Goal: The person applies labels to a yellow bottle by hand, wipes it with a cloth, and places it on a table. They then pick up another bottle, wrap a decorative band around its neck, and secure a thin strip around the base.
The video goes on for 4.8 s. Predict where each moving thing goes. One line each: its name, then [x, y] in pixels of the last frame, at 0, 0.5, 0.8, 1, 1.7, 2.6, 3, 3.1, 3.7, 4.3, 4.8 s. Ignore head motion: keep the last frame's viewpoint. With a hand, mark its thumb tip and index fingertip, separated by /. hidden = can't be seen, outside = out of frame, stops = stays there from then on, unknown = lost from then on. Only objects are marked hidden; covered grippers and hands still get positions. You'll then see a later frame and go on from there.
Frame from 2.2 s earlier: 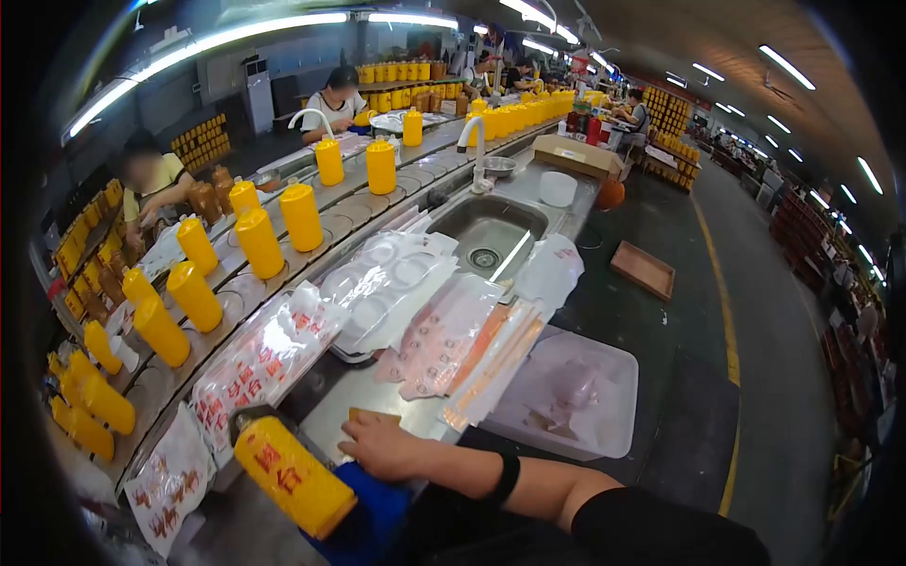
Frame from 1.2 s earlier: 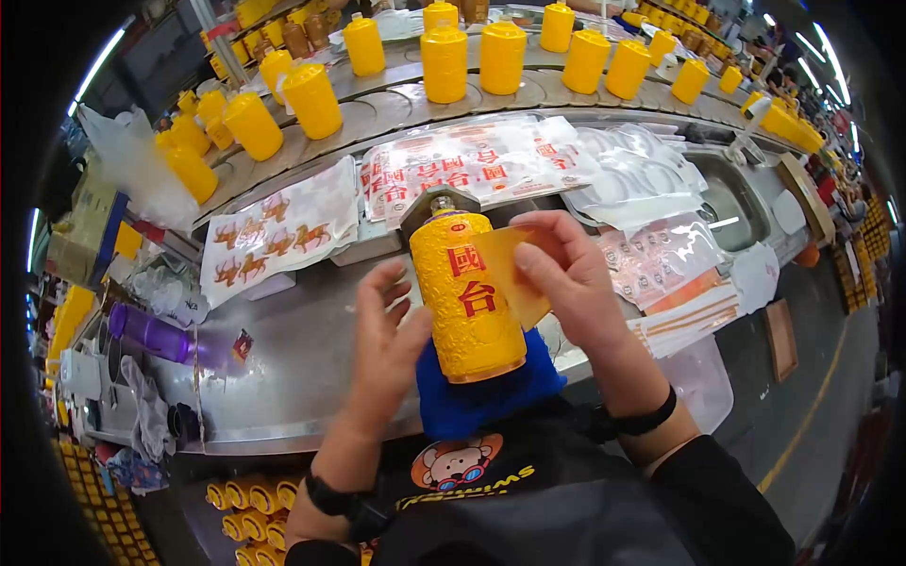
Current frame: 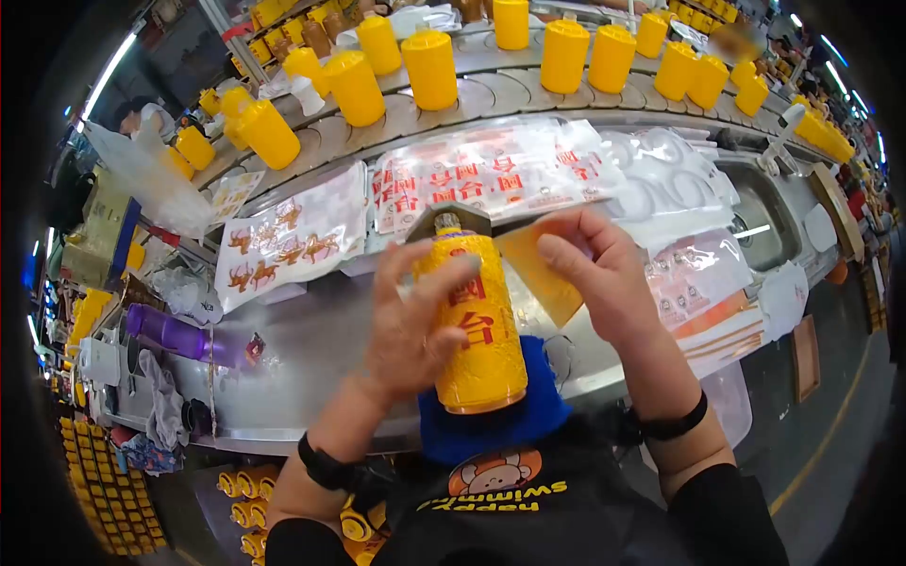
yellow bottle with red characters and horse decal: [470, 320] [463, 319] [463, 319] [463, 319] [467, 321] [480, 320] [481, 318] [483, 316] [478, 316] [479, 319] [487, 334]
orange rubber scraper card: [539, 272] [775, 340] [863, 335] [863, 288] [521, 308] hidden hidden hidden hidden hidden hidden
small round emblem decal: hidden hidden hidden hidden hidden hidden hidden hidden hidden [756, 234] [699, 247]
left hand: [473, 337]/[465, 270] [460, 397]/[454, 328] [367, 427]/[354, 374] [281, 417]/[273, 375] [443, 331]/[414, 275] [454, 333]/[415, 271] [447, 327]/[420, 269] [448, 327]/[420, 269] [444, 328]/[413, 270] [448, 333]/[409, 272] [532, 320]/[528, 299]
right hand: [543, 246]/[538, 229] [782, 319]/[780, 300] [869, 327]/[864, 313] [870, 261]/[864, 245] [524, 292]/[525, 275] [727, 243]/[715, 233] [711, 261]/[692, 252] [715, 268]/[693, 254] [736, 257]/[740, 259] [738, 230]/[743, 227] [559, 318]/[570, 300]

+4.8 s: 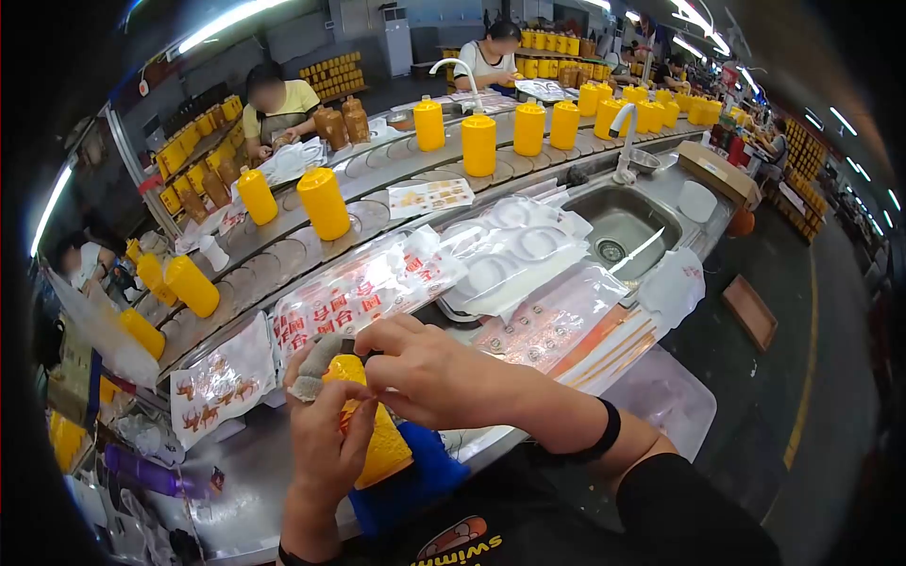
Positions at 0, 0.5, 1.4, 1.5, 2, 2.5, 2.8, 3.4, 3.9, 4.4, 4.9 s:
yellow bottle with red characters and horse decal: [368, 424] [368, 424] [349, 419] stops
small round emblem decal: [519, 299] [360, 380] [364, 442] stops
left hand: [369, 404]/[362, 391] [344, 396]/[349, 397] [356, 454]/[319, 419] [359, 454]/[319, 419] [357, 462]/[315, 417] [363, 490]/[318, 424] [354, 473]/[317, 421] [348, 465]/[317, 421] [356, 466]/[319, 421] [349, 467]/[318, 421] [344, 467]/[317, 421]
right hand: [381, 397]/[381, 383] [372, 389]/[368, 381] [362, 436]/[363, 425] [361, 433]/[362, 423] [373, 435]/[385, 421] [387, 448]/[396, 432] [389, 453]/[394, 430] [388, 440]/[383, 391] [381, 451]/[379, 398] stops

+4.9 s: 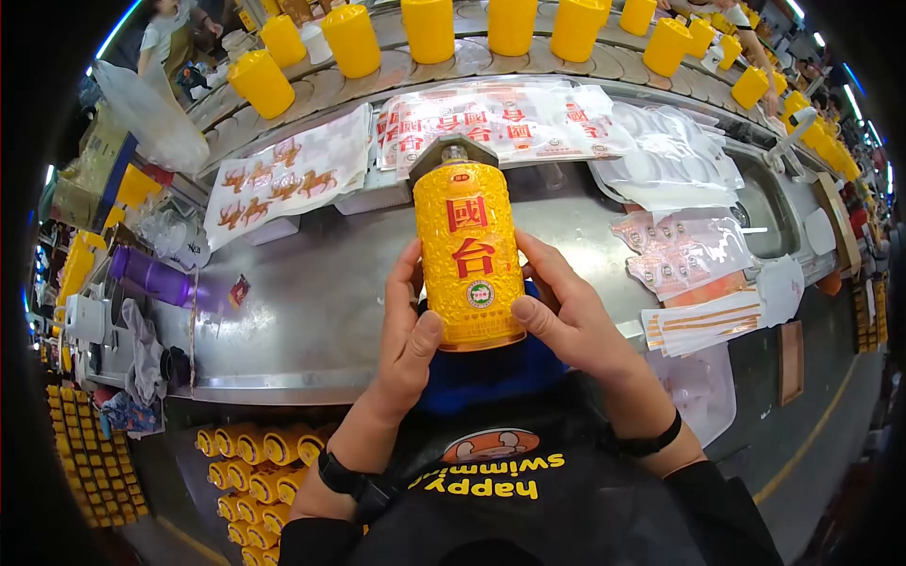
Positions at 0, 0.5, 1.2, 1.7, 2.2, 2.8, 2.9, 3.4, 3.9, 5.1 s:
yellow bottle with red characters and horse decal: [469, 253] [469, 254] [472, 253] [471, 254] [469, 254] [468, 255] [468, 255] [469, 251] [472, 251] [441, 290]
orange rubber scraper card: hidden hidden hidden [534, 326] [538, 304] [530, 336] [541, 331] [540, 324] [551, 252] hidden
small round emblem decal: [480, 294] [479, 294] [479, 295] [478, 294] [483, 293] [482, 293] [482, 293] [480, 293] [483, 297] [452, 363]
left hand: [447, 319]/[419, 243] [456, 318]/[421, 243] [464, 318]/[422, 243] [466, 319]/[422, 243] [462, 315]/[421, 244] [454, 373]/[446, 328] [449, 371]/[443, 330] [485, 368]/[488, 329] [471, 310]/[479, 244] [366, 178]/[394, 171]
right hand: [510, 308]/[516, 237] [509, 308]/[517, 238] [540, 290]/[551, 238] [543, 295]/[544, 273] [534, 271]/[537, 254] [532, 306]/[529, 296] [542, 302]/[539, 292] [548, 299]/[543, 285] [540, 235]/[538, 222] [524, 375]/[543, 319]

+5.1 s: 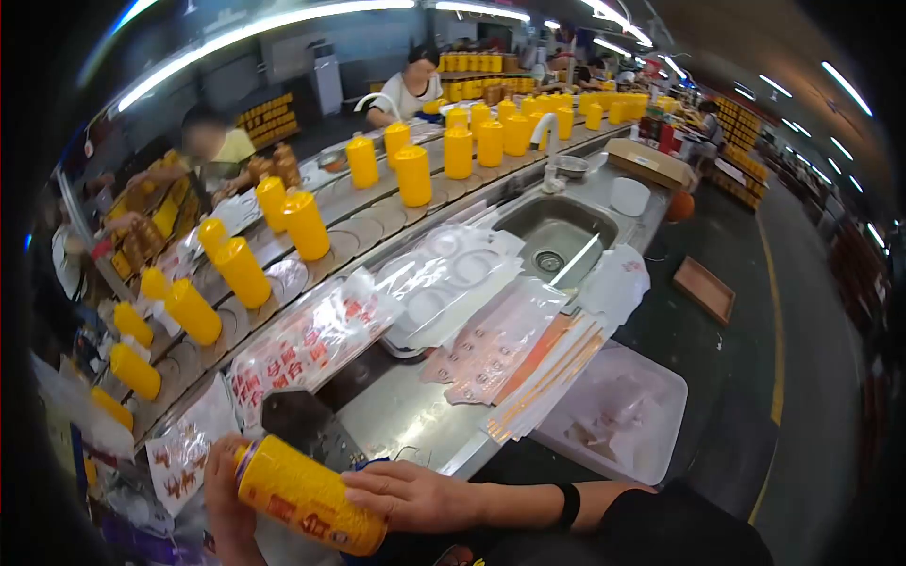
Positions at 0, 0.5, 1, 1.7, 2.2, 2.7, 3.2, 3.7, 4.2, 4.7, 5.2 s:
yellow bottle with red characters and horse decal: [309, 497] [302, 531] [295, 525] outside outside [324, 502] [318, 468] [302, 467] [309, 466] [306, 467] [302, 469]
orange rubber scraper card: hidden hidden hidden outside hidden hidden hidden hidden [342, 450] [304, 453] [322, 480]
left hand: [228, 453]/[242, 439] [172, 502]/[191, 490] [161, 509]/[173, 501] unknown
right hand: [386, 523]/[352, 491] [390, 546]/[345, 494] [367, 492]/[336, 490] outside outside [390, 528]/[353, 495] [374, 510]/[348, 461] [350, 503]/[313, 458] [342, 468]/[321, 441] [331, 453]/[316, 448] [330, 484]/[326, 473]

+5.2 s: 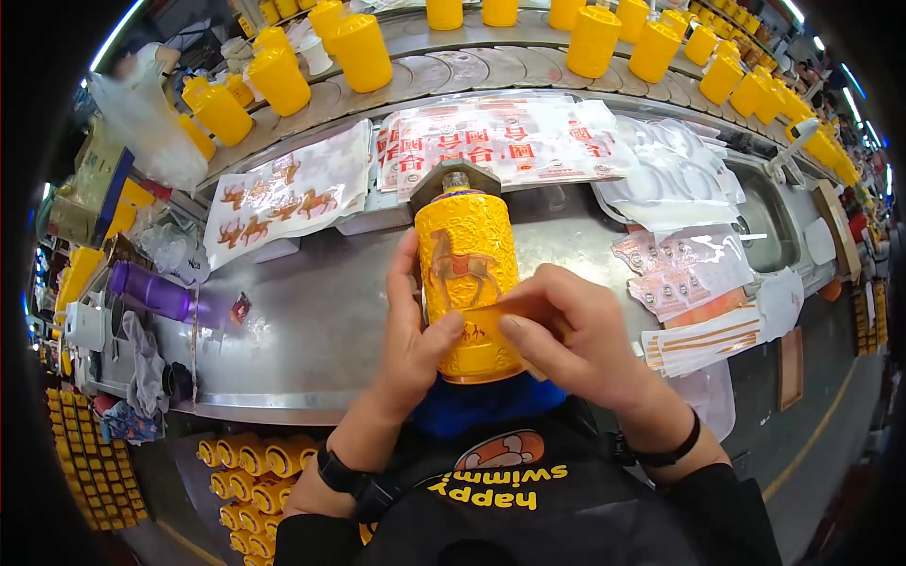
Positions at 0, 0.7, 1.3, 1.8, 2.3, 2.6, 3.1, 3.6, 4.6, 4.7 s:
yellow bottle with red characters and horse decal: [471, 286] [466, 286] [459, 287] [465, 295] [277, 548] outside outside outside hidden hidden
orange rubber scraper card: [503, 320] [521, 340] [469, 297] [532, 239] [591, 304] [468, 368] [307, 465] [308, 461] hidden hidden
left hand: [455, 312]/[419, 233] [457, 320]/[416, 244] [398, 255]/[389, 209] [459, 178]/[479, 195] [226, 454]/[238, 421] outside outside outside [256, 533]/[253, 524] [245, 502]/[247, 491]
right hand: [512, 330]/[516, 313] [525, 304]/[527, 296] [484, 302]/[478, 286] [528, 221]/[532, 211] [610, 272]/[589, 255] [459, 350]/[435, 316] [276, 468]/[275, 443] [280, 458]/[277, 444] [369, 71]/[353, 69] [407, 20]/[396, 18]

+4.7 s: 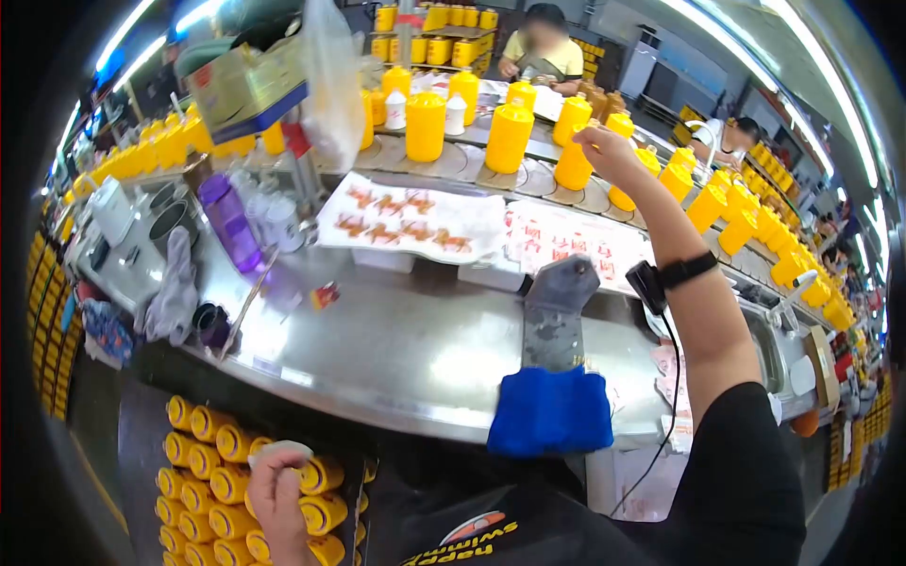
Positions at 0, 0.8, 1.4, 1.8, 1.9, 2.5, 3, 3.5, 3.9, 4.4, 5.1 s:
plain yellow bottle: [575, 160] [574, 151] [553, 348] [474, 333] [483, 329] [504, 344] [488, 344] [482, 344] [489, 345] [484, 345] [478, 345]
translucent white cover sheet: [706, 307] [706, 307] [706, 307] [706, 307] [706, 307] [706, 307] [706, 307] [708, 307] [710, 307] [718, 301] [775, 331]
left hand: [290, 474]/[298, 462] [374, 370]/[374, 369] [552, 377]/[515, 250] [505, 364]/[438, 296] [512, 370]/[441, 302] [499, 336]/[473, 282] [488, 333]/[457, 278] [476, 333]/[452, 276] [486, 334]/[455, 279] [479, 333]/[450, 279] [471, 323]/[445, 273]
right hand: [582, 145]/[572, 137] [581, 127]/[589, 125] [571, 288]/[581, 268] [586, 302]/[580, 277] [608, 309]/[600, 289] [712, 348]/[707, 341] [681, 343]/[684, 335] [672, 339]/[674, 332] [676, 324]/[673, 323] [736, 311]/[747, 308] [791, 352]/[790, 341]

